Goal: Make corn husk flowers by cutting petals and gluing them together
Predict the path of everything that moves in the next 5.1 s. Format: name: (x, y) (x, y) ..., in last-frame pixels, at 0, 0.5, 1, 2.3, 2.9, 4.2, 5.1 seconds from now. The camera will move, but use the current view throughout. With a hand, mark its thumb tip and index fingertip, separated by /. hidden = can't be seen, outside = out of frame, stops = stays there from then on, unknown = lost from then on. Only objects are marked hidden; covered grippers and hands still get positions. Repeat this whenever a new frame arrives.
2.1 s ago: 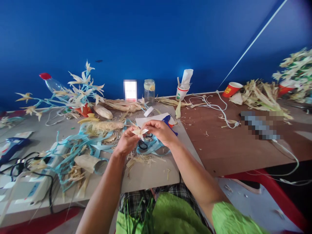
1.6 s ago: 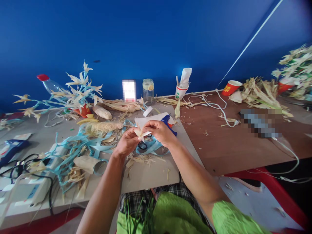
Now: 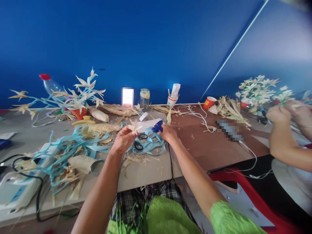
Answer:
blue hot glue gun: (158, 127) (171, 119) (168, 113) (159, 127) (159, 128) (164, 124) (154, 128)
right hand: (159, 132)/(162, 129) (167, 123)/(167, 122) (162, 119)/(159, 116) (154, 137)/(154, 139) (154, 138)/(154, 140) (157, 134)/(155, 133) (157, 125)/(155, 123)

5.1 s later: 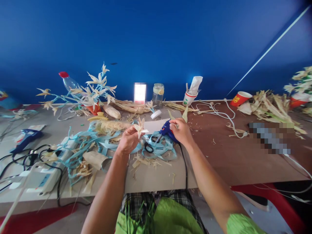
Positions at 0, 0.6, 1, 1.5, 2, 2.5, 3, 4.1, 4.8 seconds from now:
small corn husk flower: (140, 128) (144, 129) (145, 128) (145, 127) (144, 126) (141, 126) (148, 127) (140, 122) (138, 121)
left hand: (142, 134)/(140, 131) (144, 135)/(144, 131) (145, 133)/(144, 130) (146, 132)/(144, 129) (145, 131)/(143, 128) (145, 130)/(142, 129) (148, 131)/(147, 129) (142, 127)/(142, 129) (140, 126)/(140, 129)
right hand: (171, 125)/(168, 123) (147, 125)/(146, 128) (149, 126)/(148, 126) (152, 125)/(149, 125) (148, 131)/(146, 131) (147, 133)/(142, 132) (149, 130)/(149, 129) (148, 130)/(146, 130) (148, 130)/(147, 131)

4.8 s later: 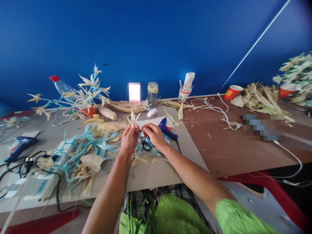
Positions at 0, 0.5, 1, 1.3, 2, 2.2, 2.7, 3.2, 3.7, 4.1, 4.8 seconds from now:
small corn husk flower: (134, 121) (137, 121) (142, 123) (144, 123) (139, 122) (139, 121) (139, 121) (143, 122) (161, 109) (165, 108) (153, 114)
left hand: (136, 125)/(136, 129) (138, 126)/(138, 128) (143, 129)/(144, 131) (142, 129)/(146, 131) (141, 127)/(143, 129) (142, 128)/(143, 128) (142, 128)/(141, 124) (143, 129)/(142, 123) (140, 127)/(138, 129) (131, 123)/(134, 128) (134, 123)/(134, 128)
right hand: (143, 128)/(143, 129) (144, 127)/(143, 128) (143, 128)/(146, 129) (144, 127)/(148, 127) (145, 128)/(145, 127) (145, 127)/(145, 127) (144, 128)/(141, 127) (144, 128)/(145, 131) (157, 116)/(160, 117) (161, 113)/(163, 116) (150, 122)/(151, 124)

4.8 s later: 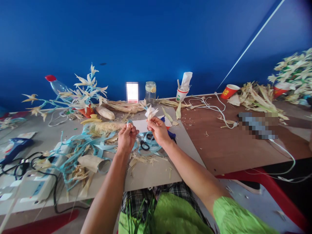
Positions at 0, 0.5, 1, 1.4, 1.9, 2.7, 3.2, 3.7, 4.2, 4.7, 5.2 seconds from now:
small corn husk flower: (151, 114) (150, 114) (150, 114) (150, 114) (146, 118) (141, 123) (140, 124) (139, 126) (139, 123) (140, 125) (137, 122)
left hand: (132, 123)/(132, 127) (136, 125)/(133, 130) (133, 125)/(130, 134) (133, 124)/(132, 130) (146, 130)/(146, 129) (140, 128)/(139, 127) (141, 129)/(141, 129) (141, 131)/(143, 130) (138, 127)/(138, 125) (138, 128)/(137, 126) (138, 127)/(135, 127)
right hand: (148, 121)/(149, 124) (147, 122)/(148, 124) (147, 122)/(148, 124) (147, 122)/(150, 124) (144, 126)/(148, 127) (140, 129)/(143, 133) (141, 131)/(145, 133) (140, 133)/(145, 132) (147, 122)/(146, 128) (143, 127)/(146, 131) (143, 130)/(146, 134)

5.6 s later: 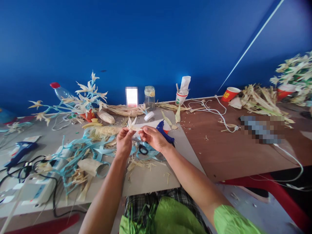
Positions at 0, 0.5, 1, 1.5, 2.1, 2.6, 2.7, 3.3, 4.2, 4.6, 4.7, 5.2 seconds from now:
right hand: (143, 129)/(141, 134) (143, 127)/(143, 133) (140, 133)/(142, 137) (137, 136)/(140, 141) (142, 128)/(141, 138) (142, 133)/(144, 136) (142, 133)/(144, 136) (139, 136)/(143, 138) (143, 128)/(146, 135) (140, 134)/(144, 138) (139, 135)/(144, 139) (148, 122)/(148, 131)

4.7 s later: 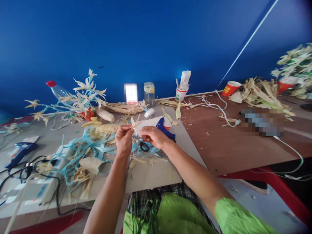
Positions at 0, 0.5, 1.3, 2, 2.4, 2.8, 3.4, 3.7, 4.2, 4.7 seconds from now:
small corn husk flower: (135, 124) (133, 122) (133, 123) (131, 123) (135, 125) (137, 127) (133, 125) (129, 125) (122, 121) (138, 125)
left hand: (134, 129)/(130, 130) (132, 128)/(128, 129) (132, 128)/(129, 130) (132, 129)/(128, 128) (136, 130)/(133, 128) (138, 131)/(135, 129) (135, 130)/(132, 129) (133, 129)/(130, 129) (123, 126)/(123, 126) (136, 128)/(136, 127)
right hand: (140, 132)/(145, 136) (149, 118)/(149, 127) (137, 134)/(141, 139) (140, 130)/(142, 131) (148, 120)/(144, 126) (143, 127)/(146, 129) (147, 121)/(144, 127) (148, 120)/(146, 124) (151, 118)/(148, 121) (139, 131)/(138, 130)

